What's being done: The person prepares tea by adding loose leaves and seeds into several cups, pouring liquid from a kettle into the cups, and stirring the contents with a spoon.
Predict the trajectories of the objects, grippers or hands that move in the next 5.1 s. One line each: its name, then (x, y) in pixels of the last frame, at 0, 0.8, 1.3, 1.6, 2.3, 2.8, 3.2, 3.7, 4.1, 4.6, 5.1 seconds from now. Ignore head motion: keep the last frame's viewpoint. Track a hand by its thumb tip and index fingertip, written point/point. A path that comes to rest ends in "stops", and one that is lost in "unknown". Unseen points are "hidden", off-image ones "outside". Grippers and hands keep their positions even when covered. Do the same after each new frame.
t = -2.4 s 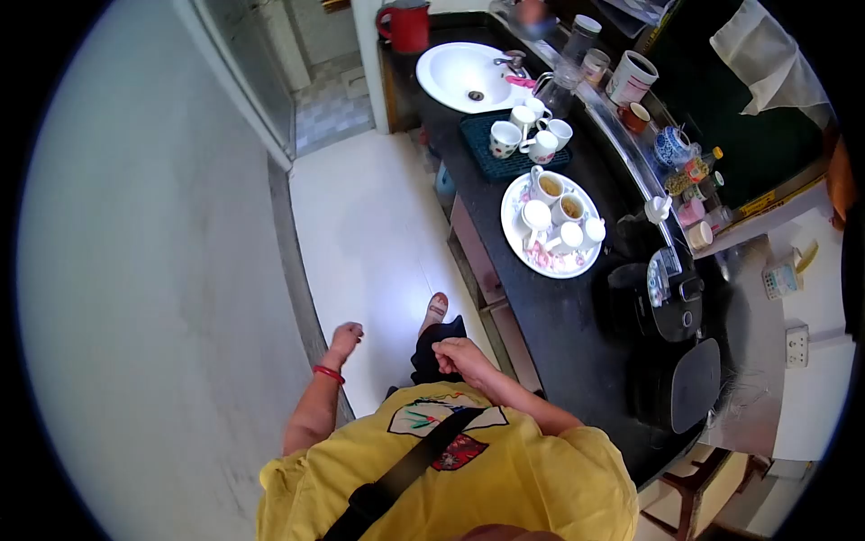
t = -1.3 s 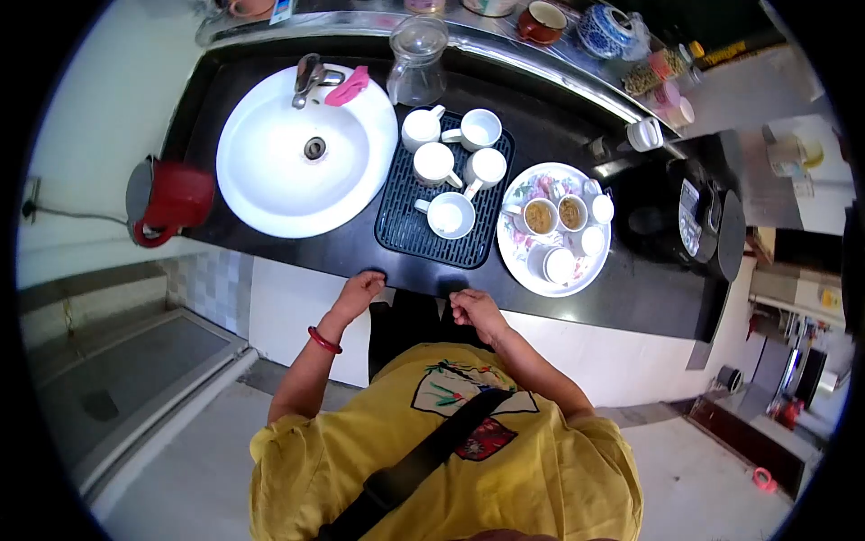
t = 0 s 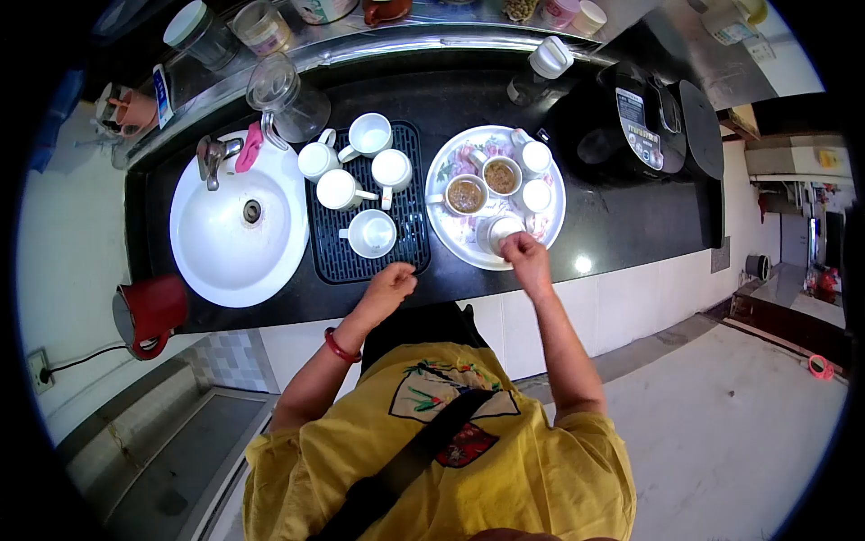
white floral mug with brewed tea: (465, 196) (469, 200) (427, 235) (309, 257) (172, 273) (168, 263) (163, 260) (166, 264) (197, 268) (298, 292) (416, 255)
white floral mug with brewed tea: (500, 176) (496, 175) (492, 178) (489, 173) (322, 263) (237, 232) (228, 221) (235, 218) (259, 258) (385, 291) (474, 168)
left hand: (413, 280)/(413, 270) (457, 219)/(454, 224) (407, 261)/(405, 275) (300, 290)/(304, 308) (172, 299)/(177, 310) (169, 283)/(173, 285) (166, 271)/(168, 274) (168, 276)/(172, 278) (196, 286)/(194, 300) (279, 301)/(276, 312) (391, 265)/(386, 285)
right hand: (502, 242)/(504, 248) (504, 196)/(499, 151) (493, 198)/(496, 152) (483, 195)/(497, 146) (312, 289)/(310, 229) (234, 250)/(218, 213) (228, 235)/(220, 205) (234, 231)/(226, 202) (254, 277)/(250, 235) (372, 310)/(402, 272) (462, 188)/(491, 155)

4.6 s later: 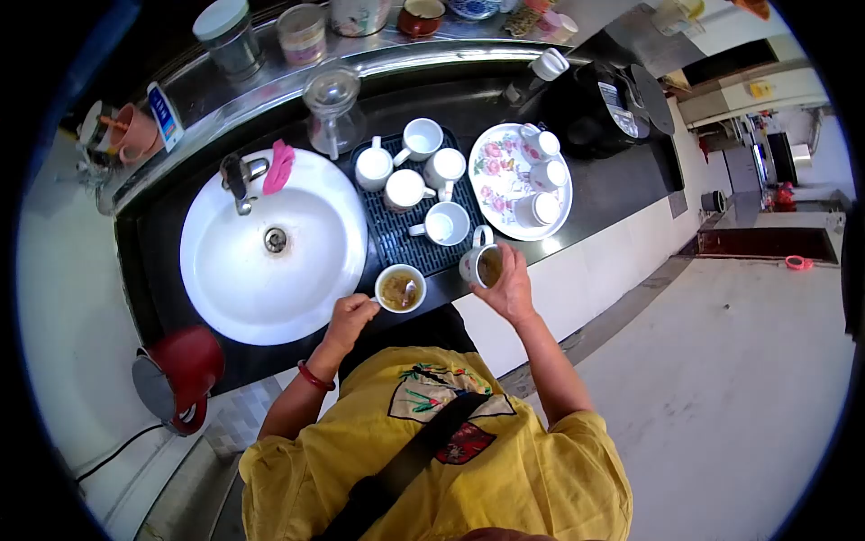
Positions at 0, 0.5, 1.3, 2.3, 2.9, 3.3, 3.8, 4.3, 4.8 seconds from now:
white floral mug with brewed tea: (400, 288) (499, 230) (501, 174) stops
white floral mug with brewed tea: (482, 265) (514, 157) (512, 143) stops
white mug with pink flowers: (550, 174) (550, 174) (550, 174) (550, 174) (550, 174) (553, 175) (562, 175) (557, 161) (561, 159)
left hand: (376, 304)/(372, 318) (481, 242)/(478, 262) (496, 192)/(500, 202) (524, 197)/(513, 174) (578, 144)/(569, 113) (563, 146)/(562, 120) (554, 149)/(555, 126) (563, 216)/(544, 186) (557, 215)/(543, 184)
right hand: (477, 284)/(502, 242) (511, 173)/(526, 145) (550, 150)/(557, 131) (569, 131)/(559, 133) (579, 130)/(564, 134) (561, 199)/(561, 196) (575, 184)/(570, 188) (557, 186)/(553, 184) (566, 200)/(557, 199)

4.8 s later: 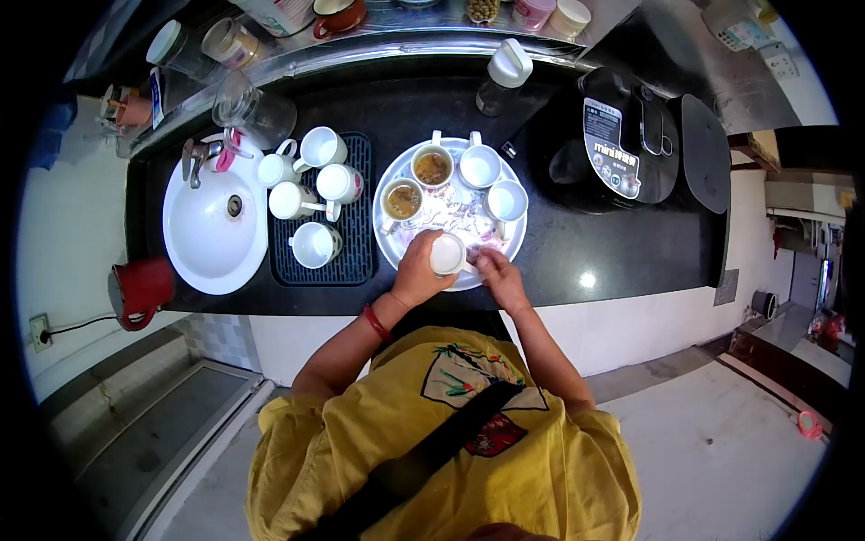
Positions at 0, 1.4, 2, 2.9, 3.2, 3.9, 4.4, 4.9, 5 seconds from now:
cream white mug: (447, 254) (458, 208) stops
wide white patterned mug: (315, 245) (315, 245) (313, 244) (306, 254) (305, 255) (359, 265) (421, 253) stops
white mug with pink flowers: (338, 184) (338, 184) (338, 184) (336, 183) (342, 196) (453, 267) (469, 265) stops
left hand: (452, 274)/(438, 230) (328, 287)/(329, 283) (291, 253)/(288, 236) (302, 276)/(295, 273) (297, 278)/(294, 272) (344, 285)/(348, 289) (411, 278)/(413, 283) (399, 270)/(398, 266) (400, 270)/(396, 263)
right hand: (481, 258)/(480, 252) (438, 269)/(427, 277) (357, 271)/(353, 272) (323, 223)/(328, 219) (341, 227)/(348, 233) (470, 291)/(461, 294) (483, 285)/(476, 296) (474, 285)/(468, 296) (477, 283)/(475, 295)

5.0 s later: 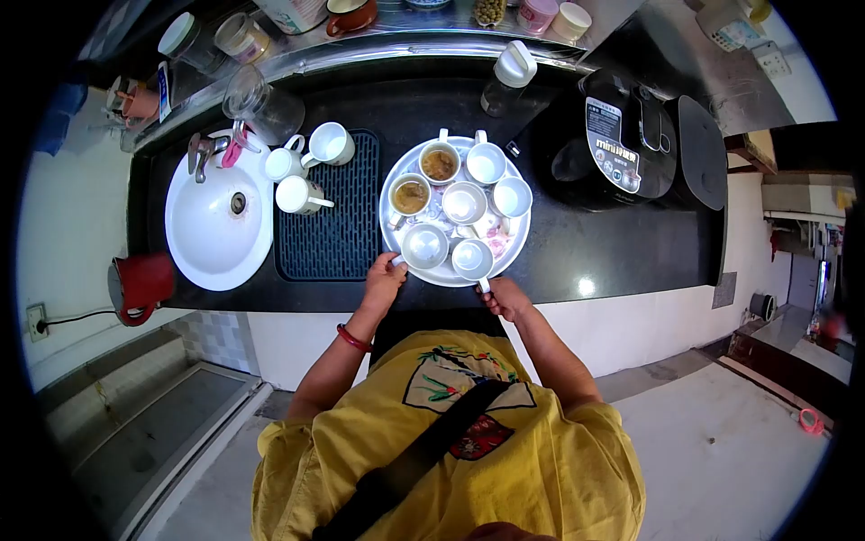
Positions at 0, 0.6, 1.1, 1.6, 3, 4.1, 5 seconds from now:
large white tea canister: (293, 14) (293, 14) (293, 14) (293, 14) (293, 14) (182, 152) (374, 326)
left hand: (406, 265)/(402, 259) (414, 278)/(399, 267) (419, 297)/(419, 294) (424, 298)/(424, 297) (241, 92)/(234, 68) (172, 210)/(165, 190) (363, 367)/(360, 368)
right hand: (482, 279)/(481, 291) (511, 262)/(511, 269) (524, 249)/(522, 252) (467, 488)/(454, 487) (280, 230)/(285, 219) (356, 284)/(359, 278) (382, 335)/(382, 331)

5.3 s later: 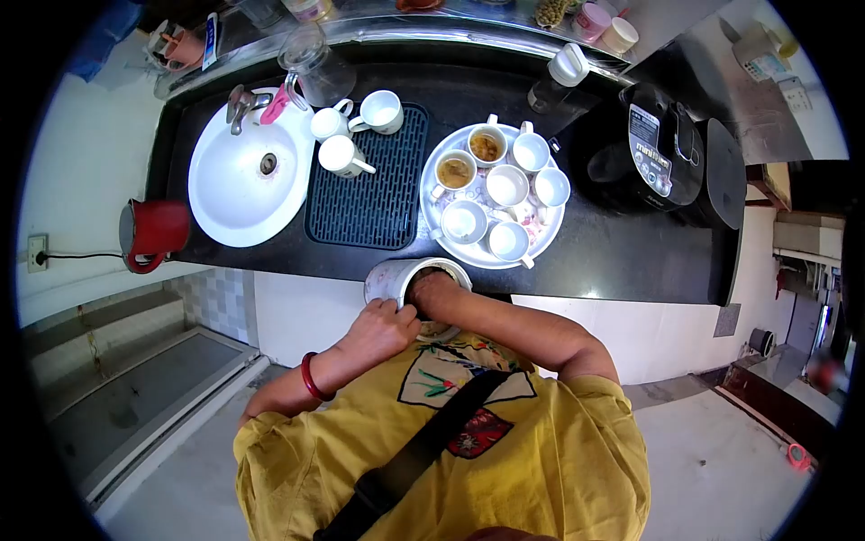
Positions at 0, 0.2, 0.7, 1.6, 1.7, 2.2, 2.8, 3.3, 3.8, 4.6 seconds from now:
large white tea canister: (418, 292) (417, 291) (411, 288) (405, 290) (404, 290) (397, 294) (398, 293) (408, 291) (413, 290) (409, 283)
left hand: (404, 330)/(399, 331) (402, 328)/(399, 329) (401, 324)/(397, 325) (397, 325)/(394, 326) (396, 325)/(392, 326) (386, 327)/(383, 330) (387, 328)/(383, 329) (389, 329)/(387, 328) (390, 326)/(388, 328) (390, 320)/(387, 321)
right hand: (421, 305)/(421, 301) (419, 303)/(419, 299) (419, 297)/(419, 295) (447, 285)/(440, 271) (462, 262)/(456, 250) (474, 223)/(473, 215) (488, 225)/(486, 220) (517, 244)/(515, 236) (524, 239)/(523, 236) (514, 186)/(516, 184)

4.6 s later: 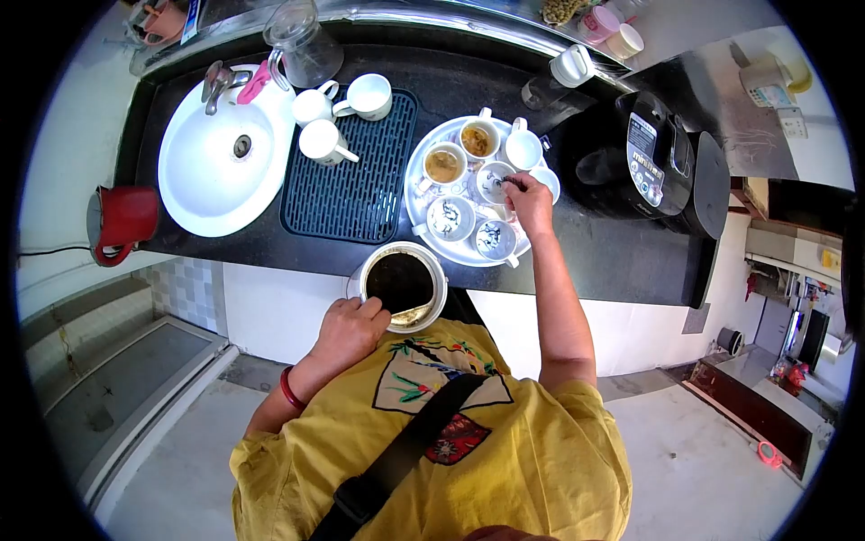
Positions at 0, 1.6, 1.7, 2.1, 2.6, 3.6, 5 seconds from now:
large white tea canister: (399, 287) (401, 274) (403, 274) (406, 274) (407, 275) (411, 280) (354, 159)
left hand: (376, 324)/(374, 325) (378, 312)/(375, 313) (378, 312)/(376, 313) (383, 313)/(380, 313) (384, 315)/(381, 315) (390, 319)/(385, 319) (338, 239)/(329, 213)
right hand: (506, 185)/(507, 182) (535, 149)/(534, 145) (534, 149)/(535, 145) (534, 149)/(533, 145) (551, 175)/(547, 169) (549, 187)/(546, 179) (548, 209)/(541, 207)

